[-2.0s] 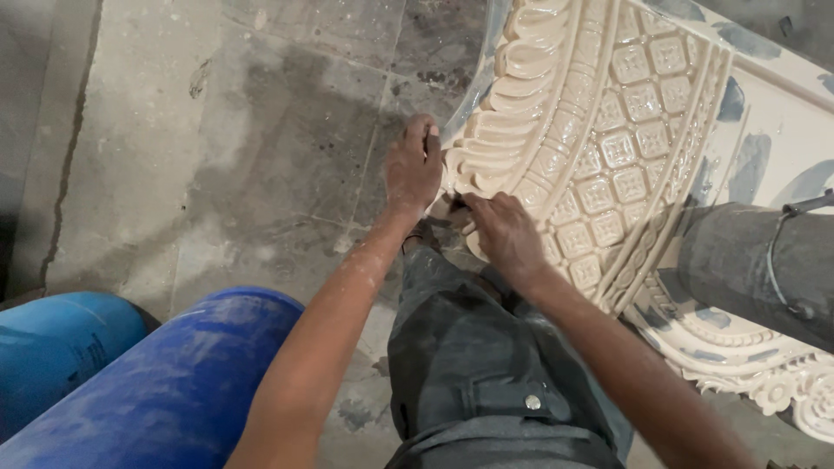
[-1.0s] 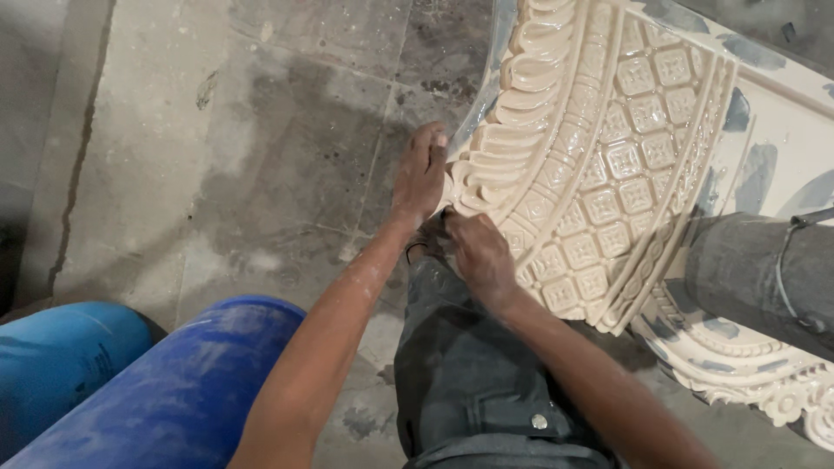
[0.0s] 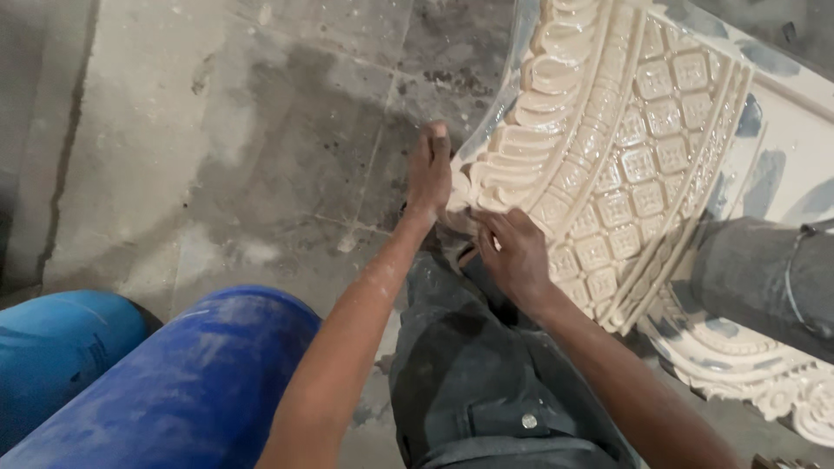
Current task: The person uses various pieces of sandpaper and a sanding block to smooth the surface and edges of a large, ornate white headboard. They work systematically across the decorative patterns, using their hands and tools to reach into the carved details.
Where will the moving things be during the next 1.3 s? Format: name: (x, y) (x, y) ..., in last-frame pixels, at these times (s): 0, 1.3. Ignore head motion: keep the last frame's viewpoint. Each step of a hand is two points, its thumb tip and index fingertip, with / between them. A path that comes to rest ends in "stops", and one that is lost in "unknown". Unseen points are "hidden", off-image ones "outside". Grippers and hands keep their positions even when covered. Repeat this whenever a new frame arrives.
small worn dark sandpaper piece: (472, 218) (447, 197)
right hand: (480, 231)/(472, 219) (429, 232)/(451, 194)

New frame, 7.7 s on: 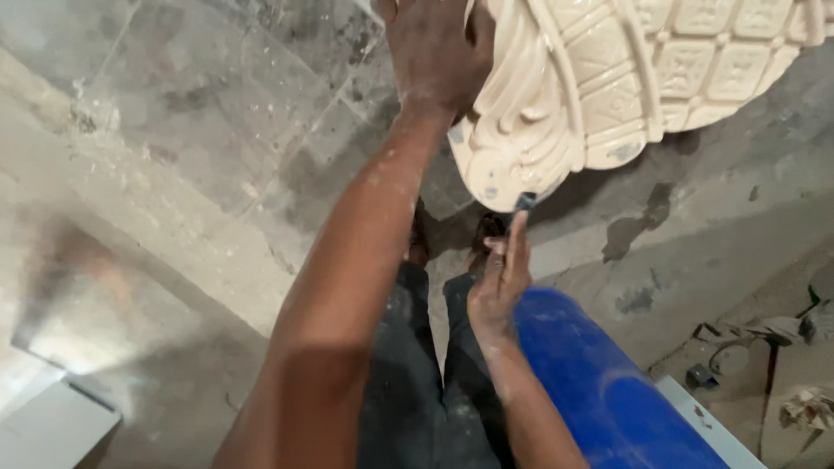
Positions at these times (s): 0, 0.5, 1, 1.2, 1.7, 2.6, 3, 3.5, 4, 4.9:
small worn dark sandpaper piece: (525, 203) (536, 189) (537, 165) (565, 149) (558, 119) (511, 29) outside hidden hidden (439, 62)
right hand: (510, 244)/(531, 209) (517, 225)/(542, 194) (537, 199)/(543, 170) (582, 163)/(564, 142) (568, 132)/(570, 114) (523, 64)/(526, 11) (520, 28)/outside outside outside (400, 91)/(402, 46)

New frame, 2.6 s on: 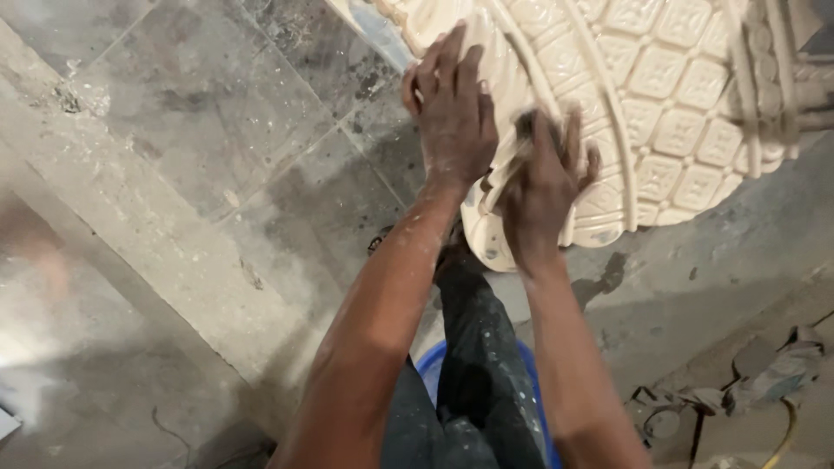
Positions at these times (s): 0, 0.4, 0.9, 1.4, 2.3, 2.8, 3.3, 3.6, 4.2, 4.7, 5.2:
small worn dark sandpaper piece: (525, 125) (513, 99) hidden hidden (460, 137) (447, 107) (445, 125) (464, 154) (470, 181) (474, 204) (452, 195)
left hand: (487, 89)/(483, 49) (453, 76)/(441, 42) (450, 87)/(437, 55) (446, 87)/(433, 56) (475, 35)/(482, 13) (472, 36)/(483, 13) (478, 38)/(488, 15) (484, 41)/(499, 20) (484, 31)/(503, 8) stops
right hand: (531, 154)/(540, 114) (535, 128)/(525, 82) (797, 91)/(799, 50) outside (422, 155)/(431, 119) (410, 132)/(427, 107) (410, 139)/(430, 101) (436, 175)/(460, 142) (438, 186)/(472, 181) (434, 201)/(462, 190) (441, 207)/(460, 182)

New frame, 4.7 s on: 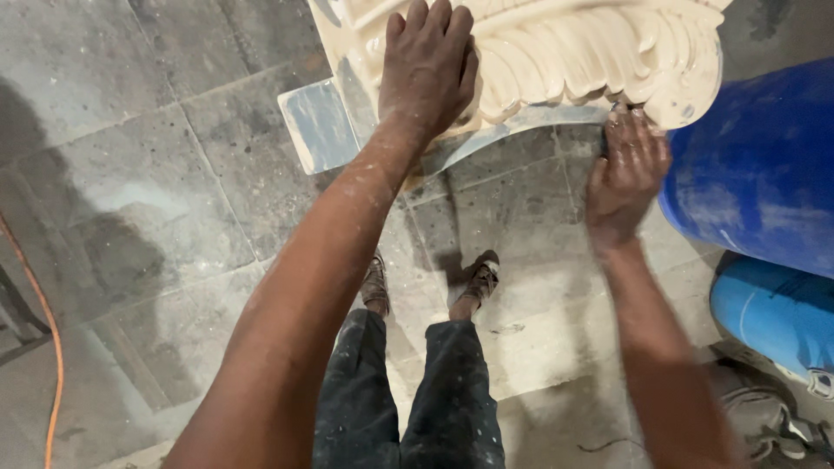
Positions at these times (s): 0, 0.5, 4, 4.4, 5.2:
small worn dark sandpaper piece: (622, 109) (600, 130) (537, 132) (507, 120) (447, 145)
right hand: (596, 150)/(599, 118) (606, 145)/(591, 118) (528, 154)/(517, 121) (513, 167)/(493, 139) (454, 179)/(439, 159)

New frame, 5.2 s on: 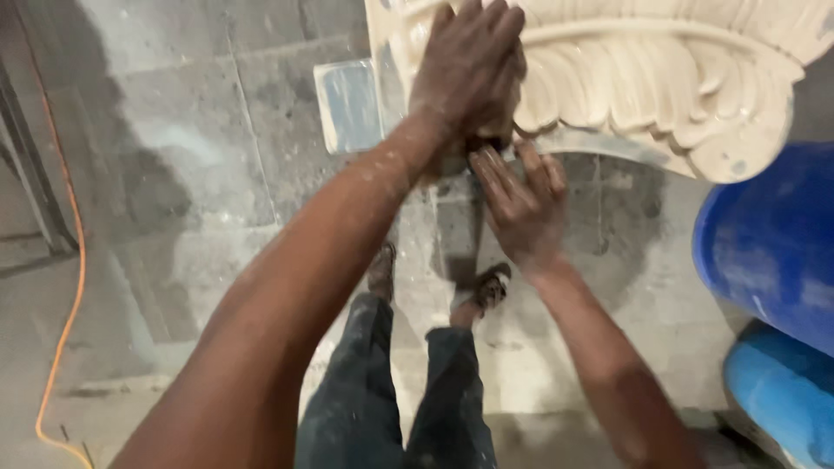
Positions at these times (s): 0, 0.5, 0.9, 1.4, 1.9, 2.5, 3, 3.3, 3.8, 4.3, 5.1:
small worn dark sandpaper piece: (481, 147) (586, 154) (683, 160) (617, 165) (571, 142) (699, 171) (764, 141) (707, 196) (583, 165) (547, 149) (600, 246)
left hand: (519, 54)/(518, 22) (522, 53)/(519, 26) (519, 47)/(513, 27) (522, 47)/(517, 19) (526, 46)/(520, 15) (522, 49)/(514, 26) (518, 51)/(507, 37) (515, 48)/(506, 33) (511, 65)/(506, 43) (518, 52)/(511, 34) (517, 58)/(515, 32)
right hand: (481, 183)/(470, 160) (540, 184)/(529, 159) (628, 184)/(634, 155) (625, 180)/(620, 145) (577, 165)/(583, 122) (675, 201)/(715, 167) (739, 173)/(777, 131) (678, 218)/(714, 186) (593, 195)/(602, 163) (567, 190)/(571, 151) (476, 184)/(465, 168)

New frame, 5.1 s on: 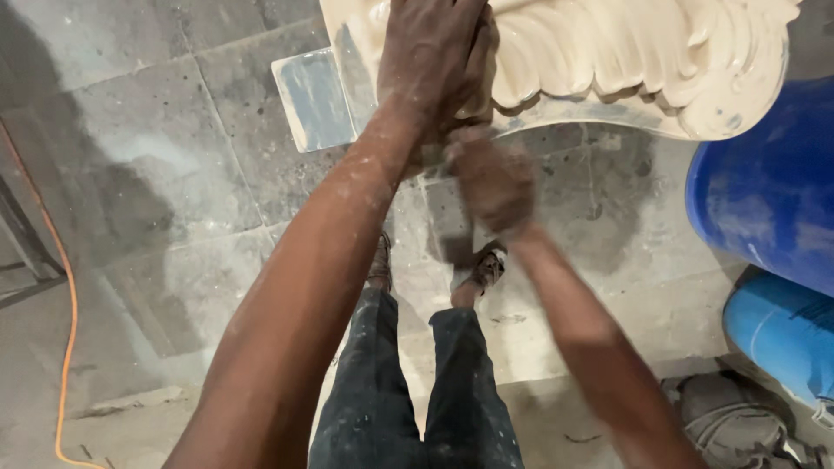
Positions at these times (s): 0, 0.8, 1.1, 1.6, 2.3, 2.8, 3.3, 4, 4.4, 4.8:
small worn dark sandpaper piece: (592, 220) (637, 286) (699, 210) outside outside outside outside outside outside hidden
left hand: (486, 31)/(480, 2) (468, 28)/(457, 7) (461, 24)/outside (458, 28)/outside outside outside outside outside outside/(833, 6) outside
right hand: (458, 169)/(445, 153) (661, 280)/(655, 271) (709, 200)/(716, 191) outside outside outside outside outside outside unknown

